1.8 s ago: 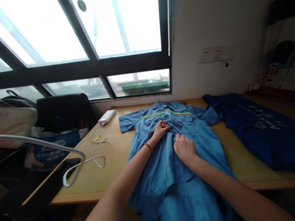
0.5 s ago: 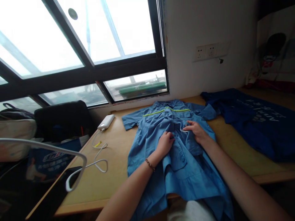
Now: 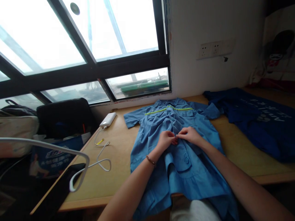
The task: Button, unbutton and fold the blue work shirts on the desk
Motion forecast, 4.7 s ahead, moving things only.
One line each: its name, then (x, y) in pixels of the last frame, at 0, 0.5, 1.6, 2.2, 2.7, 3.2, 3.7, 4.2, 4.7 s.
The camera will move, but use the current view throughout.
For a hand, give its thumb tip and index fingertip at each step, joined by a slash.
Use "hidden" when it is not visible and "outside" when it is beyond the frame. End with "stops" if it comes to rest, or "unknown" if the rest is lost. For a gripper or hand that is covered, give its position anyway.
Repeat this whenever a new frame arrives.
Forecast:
left hand: (179, 137)/(175, 137) (177, 134)/(176, 133) (174, 132)/(171, 131) (174, 131)/(171, 131) (176, 133)/(172, 131) (177, 135)/(177, 134) (175, 132)/(176, 133) (170, 129)/(171, 129) (172, 126)/(172, 127)
right hand: (177, 136)/(177, 137) (179, 130)/(178, 134) (175, 134)/(174, 130) (178, 133)/(174, 131) (178, 132)/(177, 132) (177, 132)/(176, 133) (178, 132)/(177, 132) (176, 136)/(179, 136) (178, 133)/(180, 134)

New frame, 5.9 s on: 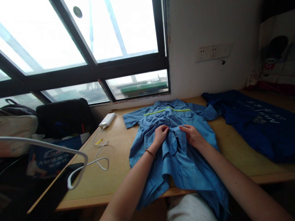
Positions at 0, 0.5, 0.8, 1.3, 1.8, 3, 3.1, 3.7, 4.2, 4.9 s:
light blue work shirt with neon stripe: (174, 142) (174, 135) (174, 134) (175, 146) (175, 144) stops
left hand: (169, 128)/(170, 129) (186, 147)/(184, 146) (183, 154)/(184, 148) (179, 138)/(176, 139) (175, 131)/(173, 130) (173, 129)/(169, 130) (174, 129)/(169, 130) (176, 129)/(174, 129) (176, 132)/(177, 126) (174, 131)/(177, 132)
right hand: (180, 128)/(181, 129) (186, 124)/(185, 125) unknown

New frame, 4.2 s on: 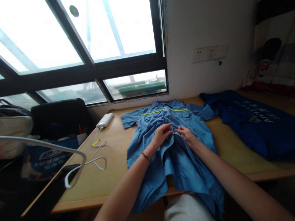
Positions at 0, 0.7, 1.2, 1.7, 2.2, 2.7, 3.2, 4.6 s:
light blue work shirt with neon stripe: (172, 142) (172, 142) (172, 143) (172, 143) (172, 142) (172, 143) (169, 147) (176, 172)
left hand: (173, 132)/(175, 126) (172, 131)/(174, 132) (174, 132)/(174, 133) (173, 131)/(175, 132) (172, 131)/(177, 127) (170, 134)/(169, 124) (125, 202)/(129, 189) outside
right hand: (176, 129)/(178, 129) (174, 130)/(180, 128) (174, 131)/(180, 130) (173, 132)/(178, 129) (174, 131)/(177, 129) (176, 130)/(178, 129) (221, 187)/(217, 182) outside/(172, 210)

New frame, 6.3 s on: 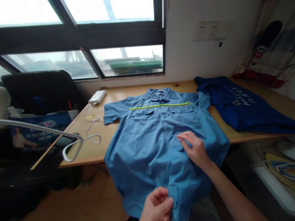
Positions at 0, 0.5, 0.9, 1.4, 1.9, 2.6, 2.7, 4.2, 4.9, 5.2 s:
right hand: (182, 143)/(176, 140) (186, 199)/(178, 195) (193, 201)/(182, 191) (185, 171)/(184, 167) (180, 179)/(176, 165) outside (196, 188)/(186, 180) unknown

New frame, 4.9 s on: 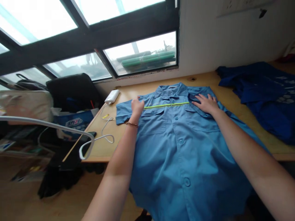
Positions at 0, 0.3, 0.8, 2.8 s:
light blue work shirt with neon stripe: (182, 141) (181, 141) (182, 141) (184, 126)
left hand: (143, 101)/(140, 98) (124, 113)/(120, 113) (119, 105)/(120, 102) (137, 120)/(139, 118)
right hand: (193, 103)/(195, 96) (192, 103)/(194, 97) (192, 103)/(194, 98) (235, 123)/(232, 117)

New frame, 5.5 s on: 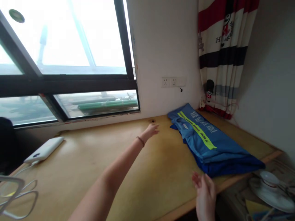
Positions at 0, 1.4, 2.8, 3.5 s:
right hand: (202, 173)/(204, 170) (122, 169)/(122, 166) stops

